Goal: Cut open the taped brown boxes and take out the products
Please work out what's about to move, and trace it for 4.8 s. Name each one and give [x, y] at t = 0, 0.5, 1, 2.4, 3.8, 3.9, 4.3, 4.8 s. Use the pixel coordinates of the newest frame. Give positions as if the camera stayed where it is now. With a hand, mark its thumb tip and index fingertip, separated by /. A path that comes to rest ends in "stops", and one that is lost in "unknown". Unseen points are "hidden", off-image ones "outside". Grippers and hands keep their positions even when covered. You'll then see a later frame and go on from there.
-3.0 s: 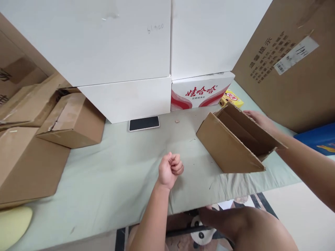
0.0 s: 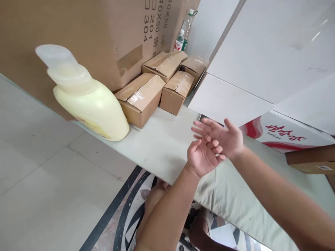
small taped brown box: [176, 91] [177, 88] [180, 89] [224, 151] [270, 190] [274, 192] [278, 196] [268, 189]
white utility knife: hidden hidden hidden [320, 213] outside outside outside outside
left hand: [200, 137]/[202, 140] [201, 142]/[197, 148] [201, 139]/[197, 147] [225, 138]/[211, 136] [268, 185]/[256, 165] [271, 188]/[257, 167] [273, 195]/[257, 170] [267, 189]/[251, 165]
right hand: [214, 113]/[193, 116] [171, 104]/[171, 95] [171, 103]/[176, 94] [257, 182]/[255, 167] outside [327, 217]/[318, 209] [313, 217]/[300, 207] [320, 214]/[309, 209]

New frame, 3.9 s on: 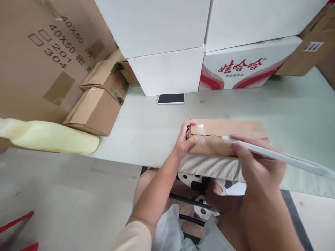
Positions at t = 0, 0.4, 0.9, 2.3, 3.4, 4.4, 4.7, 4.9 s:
small taped brown box: [226, 137] [228, 139] [226, 137] [220, 148] [219, 154] [229, 155] [223, 151] [215, 148]
white utility knife: [272, 154] [245, 158] [259, 153] [260, 138] stops
teal and white product box: hidden hidden hidden [217, 147] [208, 150] [210, 150] [202, 148] [202, 146]
left hand: [197, 137]/[195, 123] [198, 143]/[195, 125] [196, 139]/[191, 123] [157, 128]/[164, 136] [207, 162]/[207, 145] [208, 154]/[207, 144] [212, 163]/[205, 147] [209, 161]/[204, 147]
right hand: [230, 142]/[227, 138] [215, 148]/[209, 144] [231, 141]/[224, 141] [278, 177]/[257, 145] [226, 180]/[261, 141] [219, 175]/[247, 141] [212, 176]/[239, 143] [208, 173]/[228, 141]

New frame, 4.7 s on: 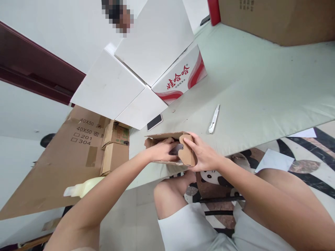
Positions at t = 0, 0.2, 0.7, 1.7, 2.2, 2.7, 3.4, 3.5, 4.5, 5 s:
small taped brown box: [172, 149] [171, 148] [170, 151] [168, 151] [171, 150] [171, 149] [206, 97] [206, 100] stops
teal and white product box: [176, 149] [175, 148] [173, 153] [171, 162] [168, 160] [165, 149] [156, 162] [159, 162] [182, 157] [145, 114]
left hand: [180, 157]/[179, 147] [178, 157]/[178, 147] [170, 158]/[173, 148] [183, 157]/[184, 154] [179, 154]/[182, 149] [167, 153]/[159, 143] [145, 178]/[133, 153] unknown
right hand: [188, 167]/[182, 138] [187, 165]/[181, 138] [188, 166]/[180, 141] [186, 167]/[179, 144] [187, 164]/[179, 141] [186, 166]/[178, 143] [205, 123]/[224, 95] [206, 133]/[216, 113] [184, 168]/[183, 154] [150, 112]/[154, 109]

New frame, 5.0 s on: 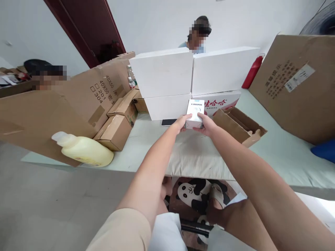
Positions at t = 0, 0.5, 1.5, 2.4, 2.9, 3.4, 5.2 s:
small taped brown box: [238, 128] [238, 128] [238, 128] [241, 132] [245, 127] [253, 117] hidden
long taped brown box: [114, 132] [114, 132] [114, 132] [114, 132] [114, 132] [114, 132] [124, 136]
teal and white product box: [195, 114] outside [229, 105] [229, 105] [229, 105] [229, 105] hidden
left hand: [195, 114]/[191, 118] [173, 151]/[173, 156] [202, 142]/[194, 148] [194, 149]/[186, 153] [196, 146]/[189, 151] [196, 146]/[188, 152] [186, 160]/[181, 163]
right hand: [197, 115]/[196, 114] outside/[332, 165] [253, 110]/[252, 110] [271, 139]/[275, 135] [259, 140]/[256, 139] [267, 120]/[262, 123] [126, 144]/[116, 135]

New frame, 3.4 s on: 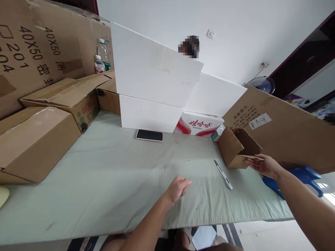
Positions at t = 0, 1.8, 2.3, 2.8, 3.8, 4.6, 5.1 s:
small taped brown box: [238, 148] hidden [225, 135] [225, 135] [225, 135] [225, 135] hidden
long taped brown box: [34, 144] [60, 151] [76, 160] [115, 157] [184, 155] [221, 167] [220, 179]
white utility knife: [224, 176] [224, 176] [224, 176] [224, 176] [224, 176] [221, 173] [239, 172]
left hand: [192, 183]/[179, 189] [175, 202]/[166, 208] unknown
right hand: [254, 155]/[250, 157] [60, 172]/[34, 151] [65, 176]/[71, 151] [101, 191]/[106, 179] [202, 183]/[196, 169] [224, 178]/[222, 170] [234, 172]/[229, 167]

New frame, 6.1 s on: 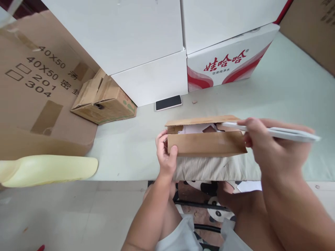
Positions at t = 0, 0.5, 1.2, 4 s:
long taped brown box: [205, 137] [216, 141] [226, 156] [278, 182]
white utility knife: [272, 131] [245, 125] [239, 122] hidden
white product box with brown squares: [199, 129] [199, 129] [199, 129] [175, 127]
left hand: [175, 146]/[171, 137] [175, 162]/[183, 151] [169, 161]/[169, 156] [127, 190]/[150, 168]
right hand: [245, 122]/[238, 130] [245, 135]/[238, 126] [288, 144]/[262, 158] unknown

